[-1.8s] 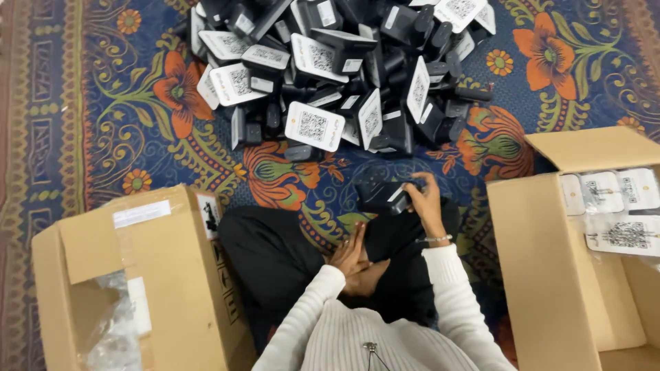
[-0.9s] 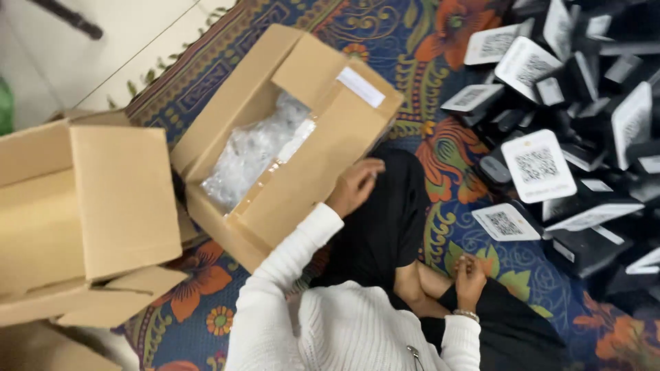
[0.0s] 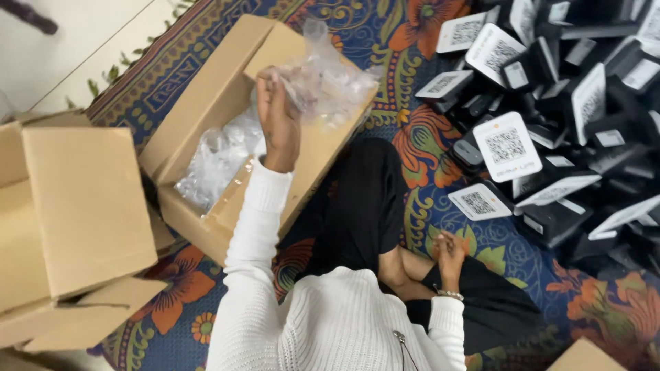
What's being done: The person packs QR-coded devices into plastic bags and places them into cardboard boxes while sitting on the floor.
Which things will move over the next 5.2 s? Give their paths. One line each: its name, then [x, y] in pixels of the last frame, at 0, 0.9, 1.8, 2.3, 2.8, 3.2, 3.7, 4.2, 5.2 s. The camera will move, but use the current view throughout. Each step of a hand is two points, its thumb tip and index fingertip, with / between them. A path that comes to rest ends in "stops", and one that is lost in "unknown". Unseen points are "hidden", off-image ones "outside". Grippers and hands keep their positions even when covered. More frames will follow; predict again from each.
clear plastic bag: [322, 80] [446, 274] [466, 257] [467, 236] [492, 269] [499, 281] [504, 309] [521, 276] [496, 287]
left hand: [279, 81]/[283, 74] [449, 215]/[457, 203] [476, 202]/[474, 203] [455, 184]/[453, 185] [470, 206]/[467, 205] [468, 227]/[463, 224] [539, 267]/[547, 256] [530, 245]/[529, 241] [475, 193]/[468, 192]
right hand: [440, 236]/[440, 232] [484, 283]/[487, 270] [486, 270]/[495, 262] [483, 279]/[498, 272] [544, 303]/[550, 305] [566, 309]/[573, 314] [533, 284]/[542, 285] [564, 322]/[576, 314] [565, 332]/[575, 336]

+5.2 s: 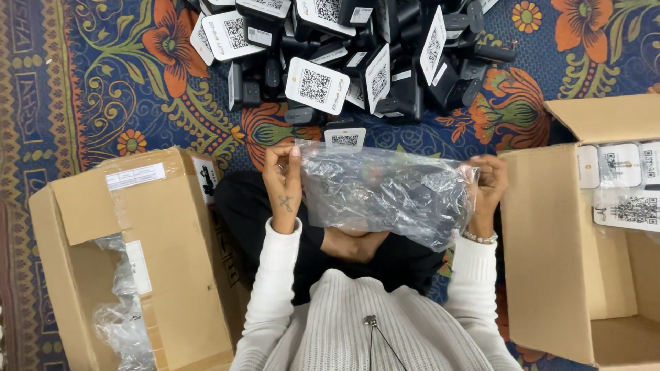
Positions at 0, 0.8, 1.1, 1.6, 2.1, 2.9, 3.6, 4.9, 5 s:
clear plastic bag: [387, 194] [425, 182] [415, 173] [424, 172] [422, 178] [413, 192] [370, 169] [337, 152] [325, 144]
left hand: [296, 151]/[294, 154] [365, 162]/[362, 136] [366, 158]/[356, 136] [358, 176]/[362, 185] [347, 184]/[347, 188] [357, 210]/[358, 188] [309, 192]/[298, 160] [327, 186]/[322, 179] [325, 187]/[320, 181]
right hand: [465, 168]/[473, 164] [492, 162]/[501, 159] [489, 184]/[476, 185] [465, 205]/[466, 203] [469, 211]/[470, 208] [461, 189]/[462, 194] [440, 158]/[437, 162] [327, 179]/[324, 138] [324, 176]/[315, 138]

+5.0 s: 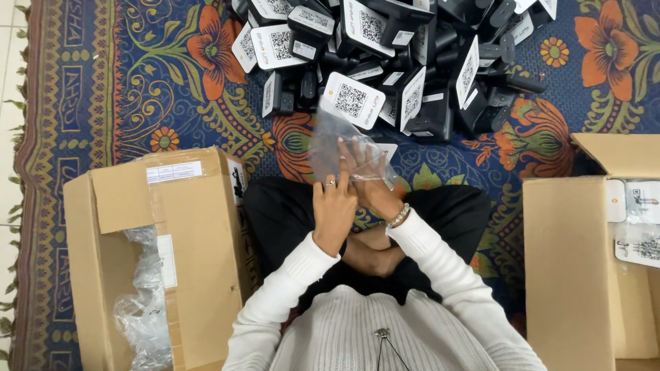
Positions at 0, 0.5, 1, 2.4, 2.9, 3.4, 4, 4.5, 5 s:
black device with white QR-code face: [379, 156] [379, 156] [401, 192] [393, 185] [365, 192] [358, 192] [361, 194] [363, 190] [366, 166]
clear plastic bag: [349, 153] [326, 148] [344, 157] [349, 161] [346, 181] [355, 196] [368, 204] [369, 202] [370, 174]
left hand: [347, 192]/[343, 186] [312, 170]/[308, 142] [334, 182]/[331, 149] [360, 217]/[378, 180] [392, 230]/[413, 198] [393, 223]/[413, 199] [389, 244]/[401, 218] [385, 241]/[397, 213] [372, 202]/[378, 189]
right hand: [343, 184]/[339, 147] [372, 142]/[376, 122] [424, 189]/[423, 187] [411, 200]/[417, 189] [394, 208]/[402, 192] [375, 216]/[369, 202] [373, 224]/[366, 210] [373, 217]/[366, 205] [389, 182]/[389, 175]

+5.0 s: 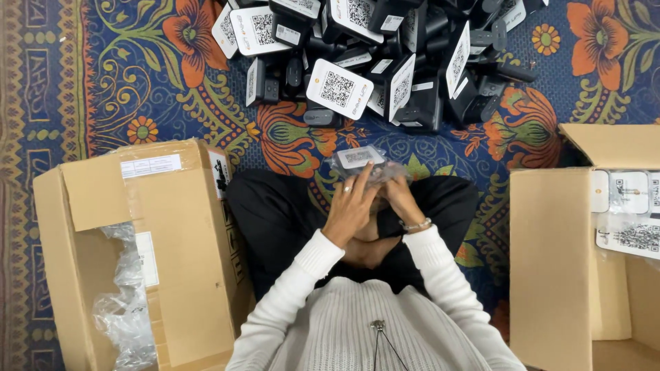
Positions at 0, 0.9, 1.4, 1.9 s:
clear plastic bag: [364, 170] [364, 156] [365, 166] [365, 173]
left hand: [366, 200]/[373, 187] [333, 162]/[326, 146] [342, 159]/[337, 154] [344, 179]/[355, 149]
right hand: [383, 177]/[383, 170] [400, 158]/[410, 147] [392, 157]/[400, 147] [382, 174]/[381, 145]

